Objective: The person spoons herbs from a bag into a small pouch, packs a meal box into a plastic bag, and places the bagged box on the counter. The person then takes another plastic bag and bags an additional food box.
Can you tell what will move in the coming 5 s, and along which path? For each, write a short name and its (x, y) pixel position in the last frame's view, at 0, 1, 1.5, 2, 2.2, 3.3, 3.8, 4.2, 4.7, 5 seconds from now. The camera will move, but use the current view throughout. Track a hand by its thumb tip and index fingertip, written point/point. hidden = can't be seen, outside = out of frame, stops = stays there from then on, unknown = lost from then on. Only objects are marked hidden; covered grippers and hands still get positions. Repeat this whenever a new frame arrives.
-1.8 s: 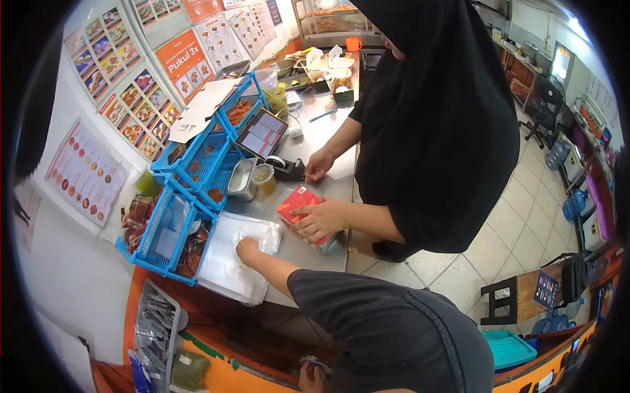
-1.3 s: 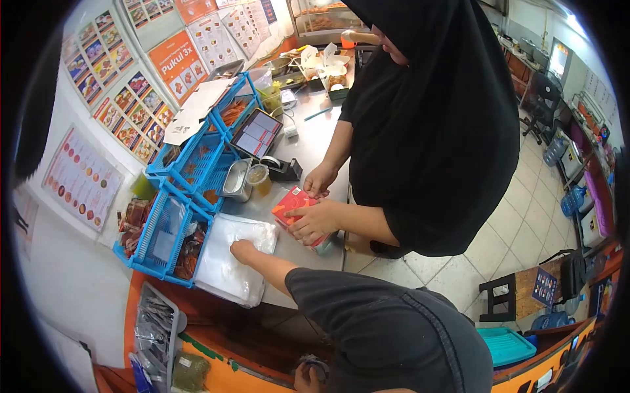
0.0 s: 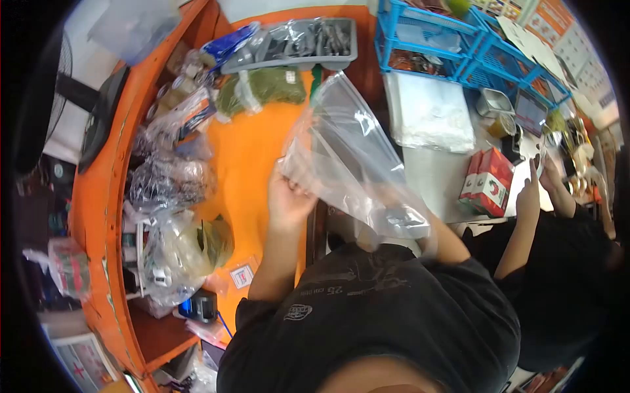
large clear plastic carrier bag: (352, 157) (312, 170) (335, 178) (312, 142) (313, 189) (266, 180) (263, 177) (268, 174) (293, 152) (293, 152)
left hand: (286, 155)/(284, 169) (222, 172)/(213, 173) (298, 170)/(285, 181) (237, 180)/(237, 182) (234, 232)/(244, 229) (250, 195)/(247, 192) (259, 213)/(238, 195) (259, 198)/(248, 187) (388, 144)/(384, 139) (484, 158)/(486, 142)
right hand: (397, 176)/(350, 166) (361, 152)/(364, 160) (351, 156)/(355, 154) (384, 90)/(370, 89) (370, 118)/(381, 142) (297, 175)/(281, 163) (291, 156)/(279, 142) (278, 180)/(272, 174) (395, 182)/(396, 177) (432, 211)/(431, 211)

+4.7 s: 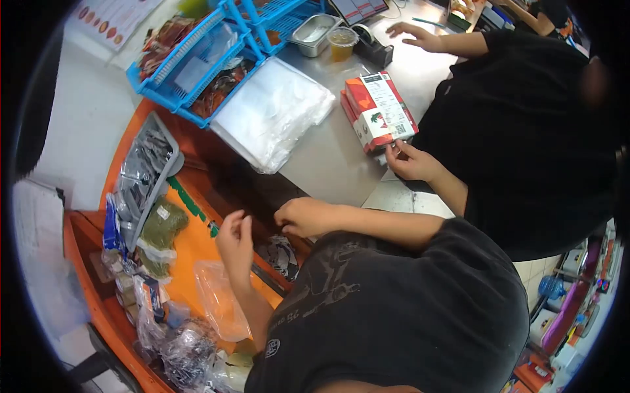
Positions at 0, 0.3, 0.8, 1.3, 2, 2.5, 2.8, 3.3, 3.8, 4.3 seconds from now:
large clear plastic carrier bag: (220, 300) (220, 300) (220, 300) (220, 300) (220, 300) (220, 300) (240, 303) (213, 309) (221, 296) (263, 170)
stack of red and white meal boxes: (379, 110) (379, 110) (381, 107) (359, 151) (198, 330) (219, 310) (227, 294) (219, 305) (222, 294) (277, 175)
left hand: (247, 218)/(243, 214) (339, 116)/(326, 97) (374, 83)/(368, 88) (329, 159)/(325, 146) (204, 352)/(206, 341) (228, 337)/(224, 337) (221, 325)/(225, 320) (221, 331)/(216, 327) (210, 316)/(209, 310) (203, 184)/(206, 176)
right hand: (287, 230)/(285, 225) (343, 211)/(345, 208) (396, 164)/(398, 158) (397, 144)/(380, 146) (179, 307)/(189, 305) (188, 281)/(188, 271) (195, 270)/(201, 264) (210, 273)/(213, 268) (212, 260)/(224, 264) (332, 124)/(315, 124)

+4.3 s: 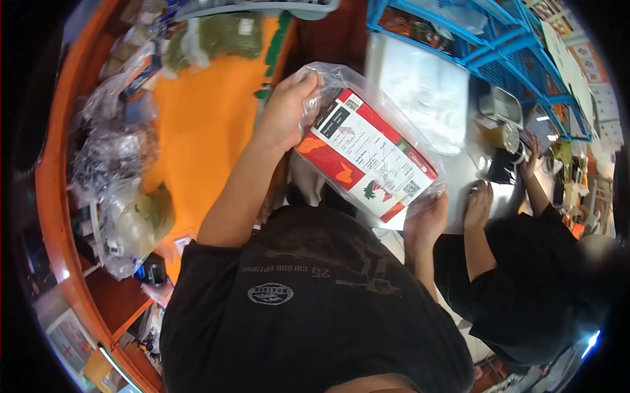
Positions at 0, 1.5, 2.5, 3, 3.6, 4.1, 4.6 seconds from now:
large clear plastic carrier bag: (369, 145) (341, 145) (187, 136) (187, 136) (199, 148) (177, 145) (192, 134)
stack of red and white meal boxes: (366, 157) (335, 155) (188, 149) stops
small clear plastic pouch: hidden hidden (436, 6) (464, 12) (153, 109) hidden hidden
left hand: (311, 77)/(322, 75) (283, 87)/(293, 84) (333, 46)/(328, 31) (449, 29)/(458, 8) (157, 134)/(150, 126) (139, 129)/(132, 123) (155, 163)/(156, 157)
right hand: (441, 190)/(434, 170) (408, 171)/(401, 164) (440, 10)/(448, 15) (454, 42)/(461, 30) (157, 100)/(149, 90) (164, 136)/(169, 134) (200, 103)/(210, 105)

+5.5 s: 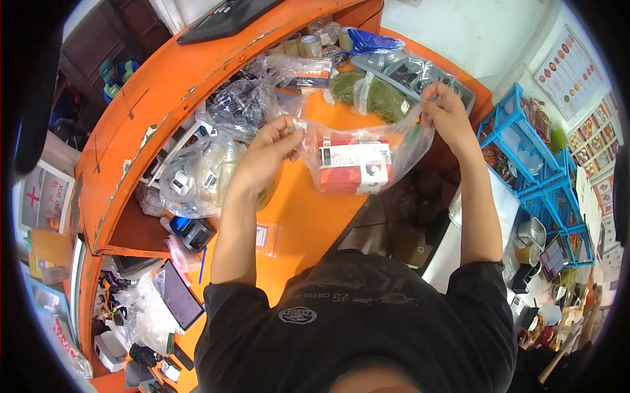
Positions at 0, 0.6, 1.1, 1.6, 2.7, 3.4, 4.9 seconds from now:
large clear plastic carrier bag: (359, 157) (321, 195) (341, 219) (332, 182) (320, 184) (311, 185) (316, 197)
stack of red and white meal boxes: (354, 165) (339, 175) (340, 223) (341, 191) (337, 185) (326, 186) (315, 188)
left hand: (302, 133)/(306, 131) (346, 216)/(312, 180) (349, 232)/(354, 227) (337, 144)/(343, 149) (322, 173)/(317, 169) (313, 174)/(305, 167) (314, 199)/(314, 191)
right hand: (423, 106)/(423, 99) (307, 199)/(314, 201) (279, 185)/(286, 184) (396, 186)/(399, 161) (542, 228)/(542, 231) (545, 229)/(546, 229) (336, 181)/(330, 179)

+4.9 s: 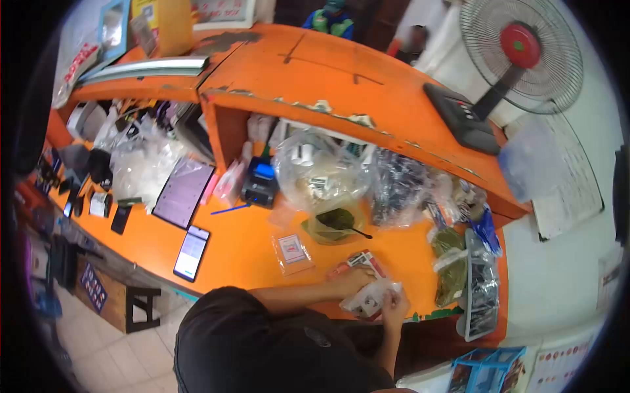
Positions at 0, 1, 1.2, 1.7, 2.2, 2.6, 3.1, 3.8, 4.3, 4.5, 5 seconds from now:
thin white cable tie: hidden hidden (394, 288) (376, 287) stops
left hand: (369, 292)/(374, 287) (379, 289)/(380, 286) (373, 279)/(375, 274) (376, 281)/(375, 279) (374, 282)/(376, 280) (372, 285)/(373, 287) (375, 280)/(376, 279) (375, 282)/(376, 279) (374, 282)/(376, 279) (374, 283)/(375, 279) (371, 289)/(373, 289)
right hand: (388, 296)/(387, 290) (376, 293)/(378, 291) (376, 298)/(383, 293) (376, 291)/(379, 290) (380, 290)/(376, 291) (380, 290)/(378, 291) (380, 289)/(380, 292) stops

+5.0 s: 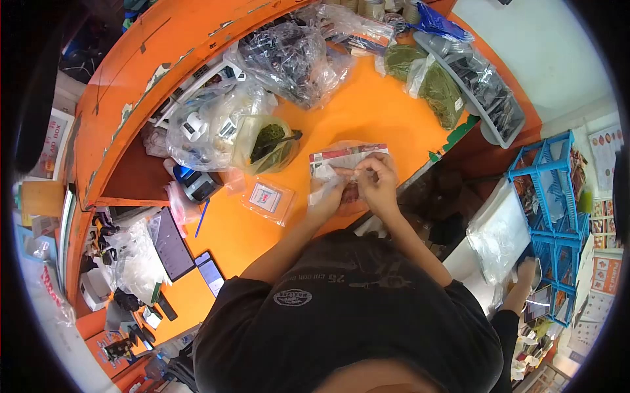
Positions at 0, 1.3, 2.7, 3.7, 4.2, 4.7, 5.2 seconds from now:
large clear plastic carrier bag: (346, 175) (110, 62) (106, 38) stops
stack of red and white meal boxes: (349, 175) (106, 84) (109, 46) stops
right hand: (360, 170)/(362, 167) (404, 141)/(404, 145) (372, 179)/(377, 163) stops

